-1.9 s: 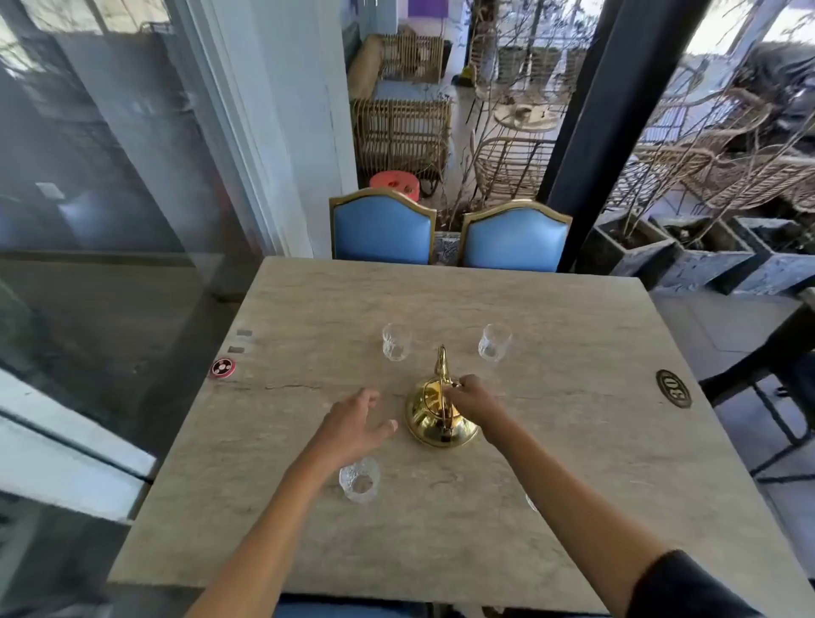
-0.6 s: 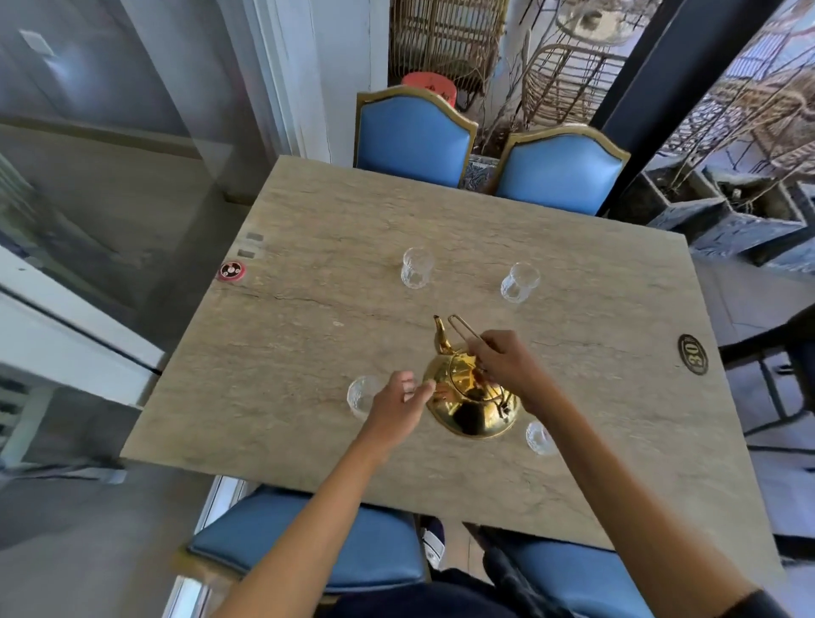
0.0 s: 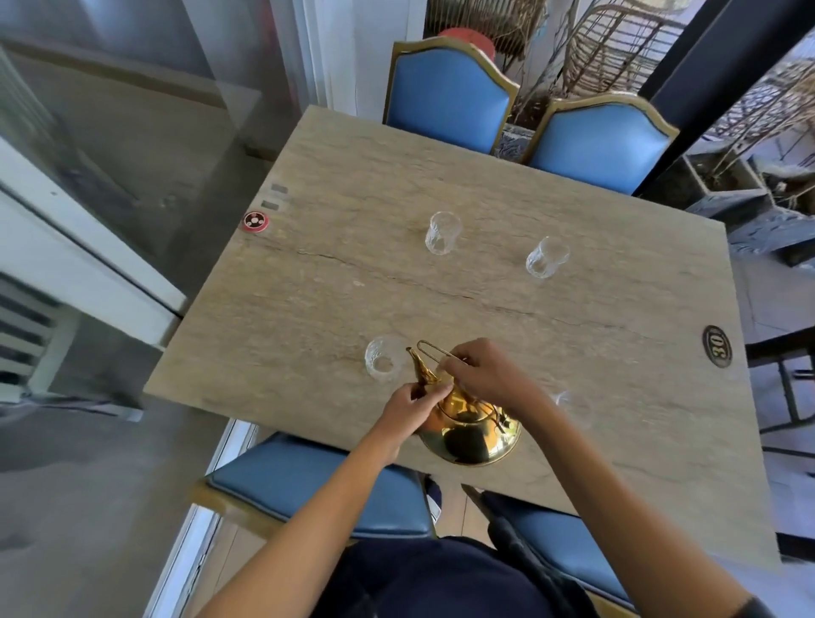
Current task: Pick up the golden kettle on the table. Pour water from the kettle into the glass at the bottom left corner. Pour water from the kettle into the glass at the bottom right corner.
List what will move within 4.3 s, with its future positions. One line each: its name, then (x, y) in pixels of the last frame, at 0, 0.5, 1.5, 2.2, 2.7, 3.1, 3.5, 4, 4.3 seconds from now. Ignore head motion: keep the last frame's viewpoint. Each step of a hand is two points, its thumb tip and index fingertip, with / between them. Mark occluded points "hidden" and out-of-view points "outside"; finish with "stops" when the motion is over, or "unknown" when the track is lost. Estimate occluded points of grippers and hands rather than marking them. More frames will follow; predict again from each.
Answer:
golden kettle: (467, 422) (463, 421) (466, 425) (464, 426) (459, 428) (446, 435) (455, 445) (534, 485) (551, 499)
left hand: (452, 382)/(447, 394) (442, 381)/(443, 404) (442, 382)/(444, 406) (441, 383)/(442, 406) (436, 387)/(436, 409) (433, 393)/(427, 402) (456, 399)/(442, 391) (548, 440)/(521, 422) (575, 456)/(543, 443)
right hand: (442, 358)/(441, 374) (428, 356)/(434, 372) (427, 361)/(436, 371) (425, 363)/(434, 375) (420, 366)/(431, 378) (422, 373)/(427, 389) (469, 389)/(463, 405) (581, 435)/(567, 437) (603, 447)/(593, 448)

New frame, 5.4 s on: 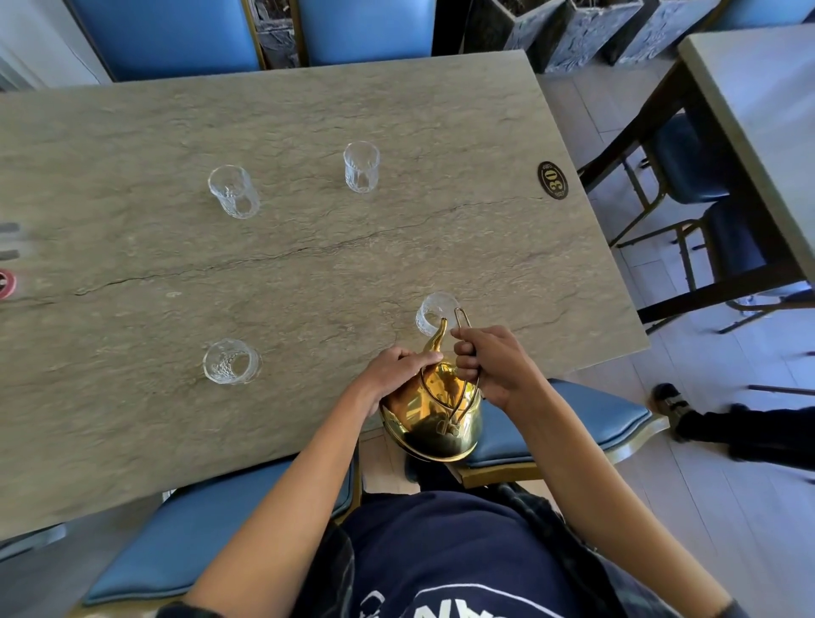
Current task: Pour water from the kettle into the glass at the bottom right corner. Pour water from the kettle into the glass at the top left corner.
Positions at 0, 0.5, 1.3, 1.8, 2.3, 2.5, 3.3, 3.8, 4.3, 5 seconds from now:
golden kettle: (432, 410) (430, 412) (431, 411) (431, 412) (430, 414) (430, 415) (415, 403) (322, 348) (271, 269) (279, 234)
left hand: (444, 355)/(424, 363) (442, 355)/(423, 364) (443, 354)/(424, 364) (445, 354)/(426, 365) (444, 357)/(425, 370) (443, 360)/(423, 370) (416, 358)/(404, 348) (307, 319)/(298, 309) (243, 234)/(249, 249) (242, 208)/(259, 233)
right hand: (457, 333)/(450, 334) (455, 334)/(448, 336) (456, 334)/(451, 334) (455, 334)/(451, 334) (455, 337)/(452, 336) (453, 337)/(450, 337) (423, 343)/(413, 355) (297, 291)/(296, 310) (223, 200)/(238, 225) (230, 164)/(234, 181)

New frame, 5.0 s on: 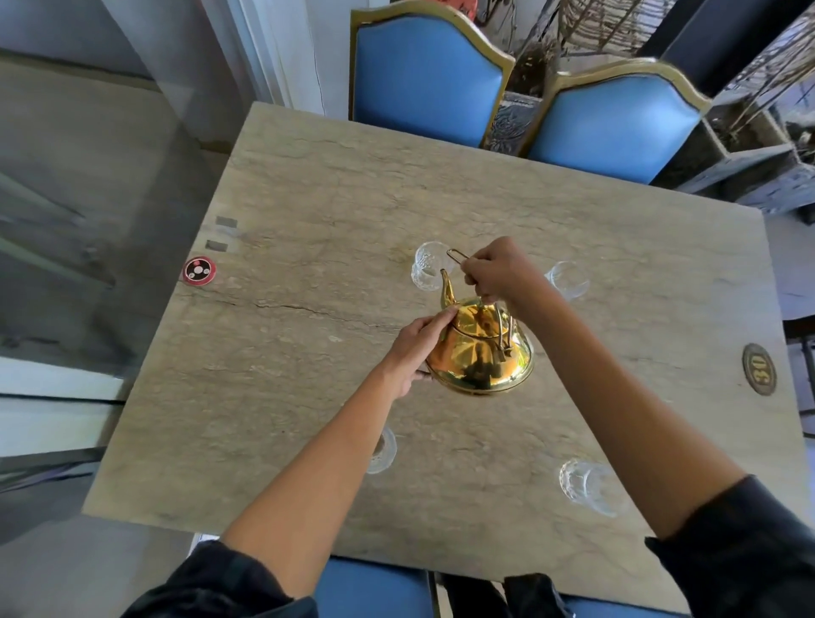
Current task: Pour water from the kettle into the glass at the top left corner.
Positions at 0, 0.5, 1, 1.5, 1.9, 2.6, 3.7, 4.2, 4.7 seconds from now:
golden kettle: (480, 348) (483, 344) (488, 343) (492, 339) (492, 340) (490, 344) (480, 346) (460, 342) (530, 376)
left hand: (455, 308)/(448, 325) (455, 306)/(453, 328) (460, 304)/(457, 327) (462, 299)/(460, 324) (463, 299)/(460, 322) (460, 304)/(458, 327) (453, 305)/(452, 327) (448, 299)/(437, 302) (528, 331)/(497, 315)
right hand: (470, 269)/(467, 287) (474, 267)/(468, 278) (478, 264)/(469, 274) (484, 260)/(473, 270) (483, 259)/(473, 268) (481, 264)/(471, 274) (476, 268)/(466, 275) (473, 269)/(474, 288) (562, 301)/(550, 308)

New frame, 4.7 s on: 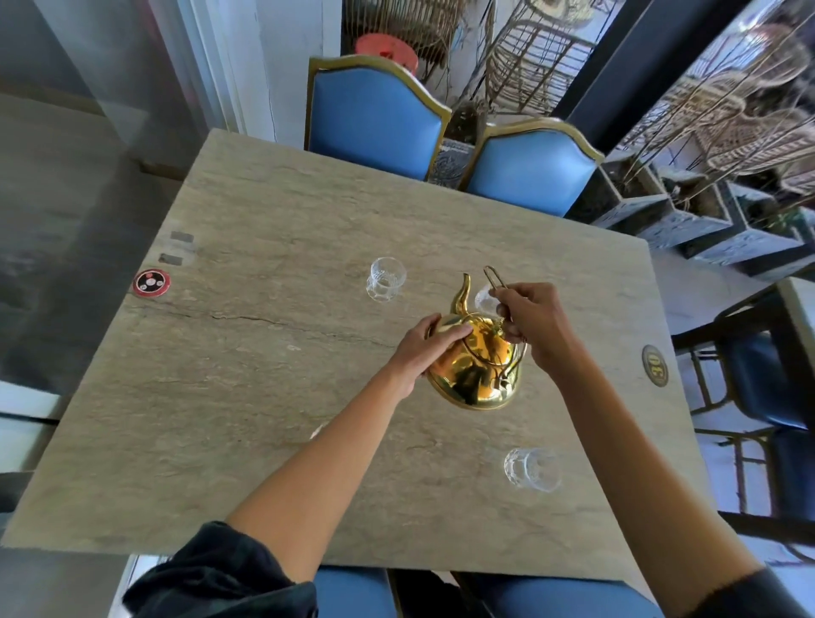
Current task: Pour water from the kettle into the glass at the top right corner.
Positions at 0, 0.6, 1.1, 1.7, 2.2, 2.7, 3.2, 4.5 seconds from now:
golden kettle: (475, 363) (539, 370) (548, 357) (556, 356) (558, 357) (555, 361) (552, 360) (550, 356)
left hand: (471, 324)/(445, 317) (528, 329)/(506, 337) (539, 316)/(521, 338) stops
right hand: (498, 295)/(488, 303) (559, 307)/(558, 311) (556, 290)/(552, 289) (562, 286)/(563, 288) (566, 284)/(558, 285) stops

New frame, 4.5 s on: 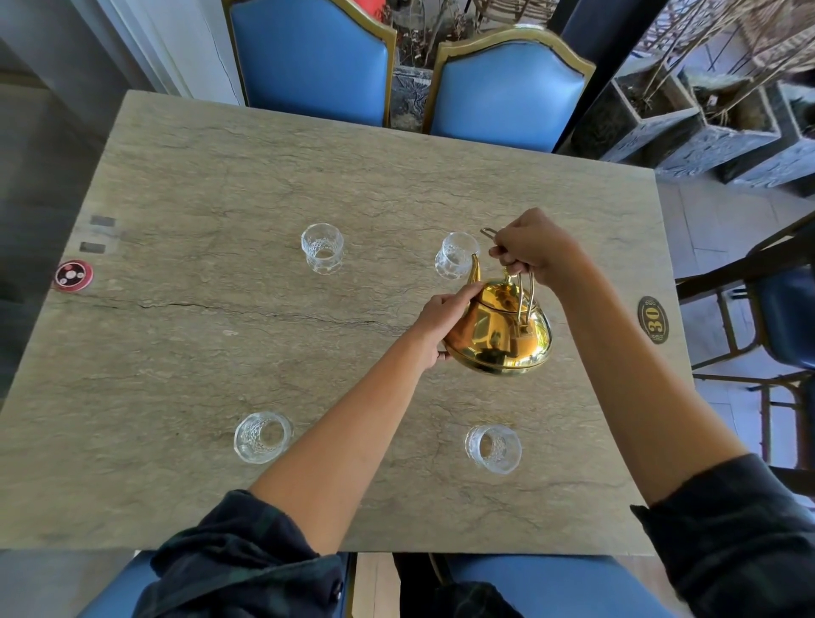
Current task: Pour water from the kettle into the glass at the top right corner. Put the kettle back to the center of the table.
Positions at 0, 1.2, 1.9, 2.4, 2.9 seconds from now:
golden kettle: (498, 327) (437, 340) (370, 392) (371, 368) (371, 362)
left hand: (483, 283)/(475, 309) (432, 303)/(413, 319) (366, 378)/(351, 376) (369, 355)/(355, 358) (366, 349)/(351, 353)
right hand: (508, 246)/(498, 249) (456, 292)/(445, 304) (376, 363)/(373, 365) (379, 338)/(372, 343) (372, 326)/(375, 338)

